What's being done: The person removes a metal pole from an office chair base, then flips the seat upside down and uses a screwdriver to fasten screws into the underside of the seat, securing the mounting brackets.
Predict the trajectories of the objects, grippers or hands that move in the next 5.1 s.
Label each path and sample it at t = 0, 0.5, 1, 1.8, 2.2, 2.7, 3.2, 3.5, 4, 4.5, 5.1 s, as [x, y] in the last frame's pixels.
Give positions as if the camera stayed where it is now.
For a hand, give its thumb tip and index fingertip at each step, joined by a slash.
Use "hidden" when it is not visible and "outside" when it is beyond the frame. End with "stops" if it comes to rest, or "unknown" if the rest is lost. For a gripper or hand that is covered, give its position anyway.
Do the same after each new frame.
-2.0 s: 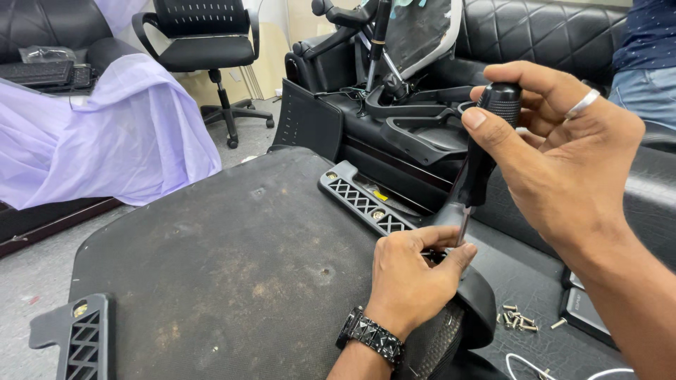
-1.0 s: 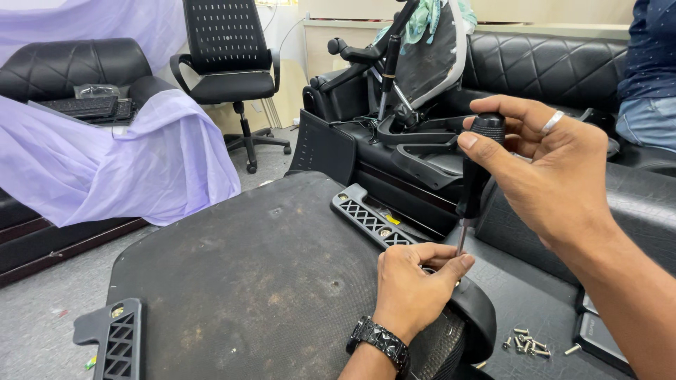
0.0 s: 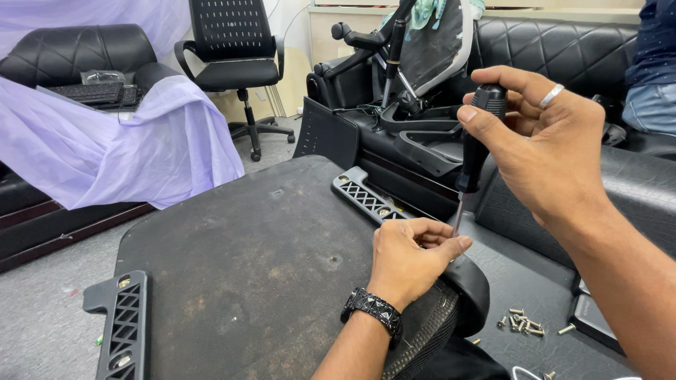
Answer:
left hand: [464, 240]/[453, 234] [466, 238]/[457, 232] [466, 238]/[456, 232] [458, 255]/[448, 248] [451, 257]/[447, 247] stops
right hand: [467, 112]/[477, 77] [469, 106]/[478, 74] [474, 106]/[483, 74] [511, 108]/[500, 86] [510, 96]/[499, 82] [470, 108]/[487, 74] [509, 101]/[499, 88] [489, 102]/[497, 78] [487, 91]/[491, 76] [492, 91]/[491, 78] [490, 88]/[491, 83]

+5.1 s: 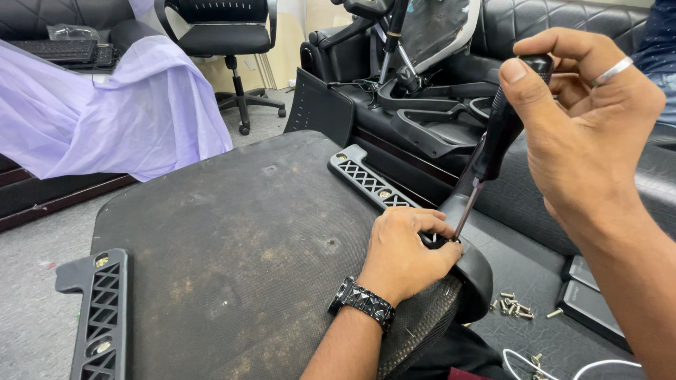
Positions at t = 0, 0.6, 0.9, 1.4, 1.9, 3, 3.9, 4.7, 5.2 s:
black-handled screwdriver: [495, 148] [496, 146] [496, 146] [490, 144] [489, 144] [482, 148] [525, 127] [529, 238] [525, 240]
silver screw: [455, 240] [457, 239] [458, 239] [458, 238] [457, 238] [456, 241] [457, 237] [447, 202] [441, 202]
left hand: [459, 248]/[450, 236] [459, 248]/[451, 237] [460, 248]/[452, 236] [458, 246]/[452, 235] [459, 246]/[451, 234] [454, 246]/[453, 236] [463, 245]/[451, 236] [446, 207]/[442, 204] [438, 201]/[434, 201]
right hand: [519, 56]/[520, 52] [541, 72]/[530, 53] [516, 63]/[523, 40] [538, 72]/[519, 51] [492, 74]/[505, 34] [494, 82]/[501, 52] [599, 52]/[563, 42] [445, 215]/[450, 195] [438, 214]/[437, 187]

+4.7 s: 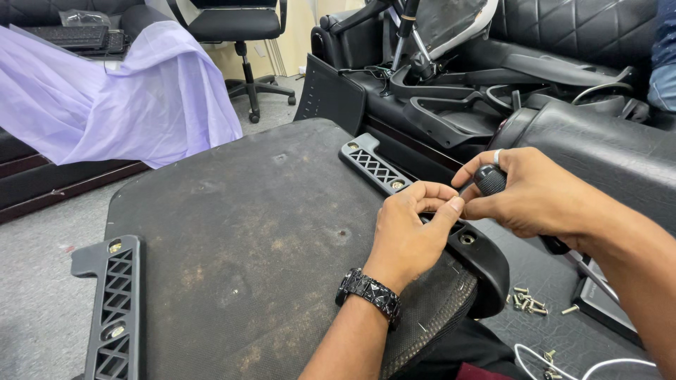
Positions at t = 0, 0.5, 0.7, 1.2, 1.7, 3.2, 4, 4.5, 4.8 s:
black-handled screwdriver: [545, 236] [541, 239] [543, 238] [544, 245] [580, 245] [615, 370] [547, 278] [459, 197] [449, 192]
silver screw: [459, 197] [453, 197] [456, 202] [465, 222] [503, 213] [549, 323] hidden hidden hidden
left hand: [458, 203]/[453, 200] [450, 196]/[445, 197] [450, 197]/[445, 196] [453, 198]/[453, 203] [472, 215]/[463, 212] [541, 274]/[536, 262] [454, 203]/[444, 207] [412, 187]/[382, 160] [407, 185]/[377, 162]
right hand: [457, 210]/[462, 190] [450, 210]/[449, 182] [456, 204]/[463, 197] [451, 204]/[461, 208] [505, 198]/[499, 198] [554, 317]/[567, 330] [462, 224]/[469, 234] [427, 227]/[433, 202] [420, 223]/[433, 202]

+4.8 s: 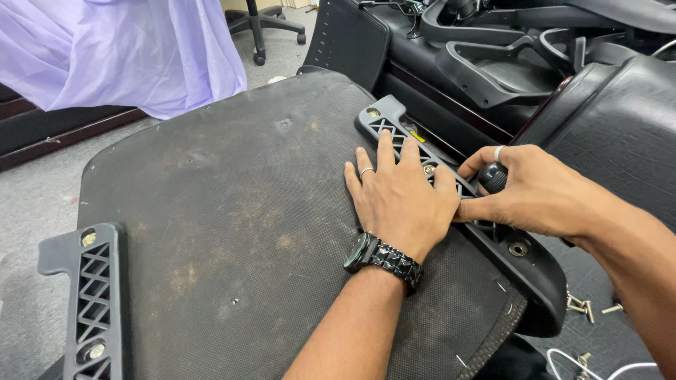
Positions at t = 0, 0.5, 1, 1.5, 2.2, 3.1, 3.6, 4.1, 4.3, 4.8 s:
black-handled screwdriver: [493, 178] [487, 175] [485, 178] [557, 132] [459, 66] [459, 80] [462, 82] [465, 82] [465, 78] [472, 74]
left hand: [442, 169]/[404, 136] [440, 166]/[404, 135] [423, 164]/[401, 141] [429, 178]/[405, 143] [450, 194]/[409, 154] [439, 173]/[419, 130] [447, 138]/[442, 140] [451, 139]/[443, 139] [451, 137]/[441, 139] [439, 156]/[438, 145]
right hand: [454, 216]/[469, 188] [452, 210]/[467, 185] [446, 220]/[470, 184] [560, 61]/[539, 31] [448, 22]/outside [473, 15]/outside [472, 3]/outside [470, 12]/outside [469, 8]/outside outside

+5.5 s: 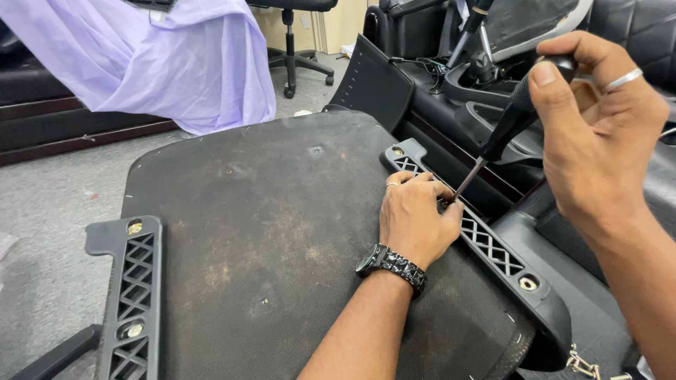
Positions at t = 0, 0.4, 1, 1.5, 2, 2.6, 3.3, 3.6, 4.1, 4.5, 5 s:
black-handled screwdriver: [504, 133] [489, 131] [495, 131] [507, 135] [506, 134] [501, 135] [498, 132] [495, 133] [498, 136] [495, 134] [501, 131]
right hand: [535, 71]/[538, 54] [517, 73]/[530, 42] [531, 71]/[538, 39] [555, 73]/[561, 45] [543, 84]/[555, 57] [550, 66]/[546, 45] [548, 64]/[539, 44] [509, 67]/[524, 44] [519, 68]/[537, 52] [553, 67]/[532, 52] [562, 56]/[539, 43]

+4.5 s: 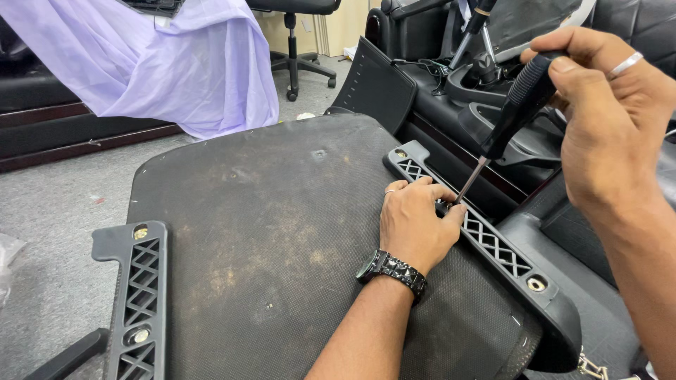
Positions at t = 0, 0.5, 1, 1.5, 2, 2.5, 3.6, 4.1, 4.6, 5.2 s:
right hand: [562, 65]/[541, 50] [572, 54]/[548, 41] [548, 70]/[552, 40] [553, 56]/[550, 37] [535, 68]/[538, 38] [527, 70]/[546, 45] [539, 71]/[546, 46] [523, 74]/[538, 45] [523, 76]/[539, 44] [535, 71]/[543, 42]

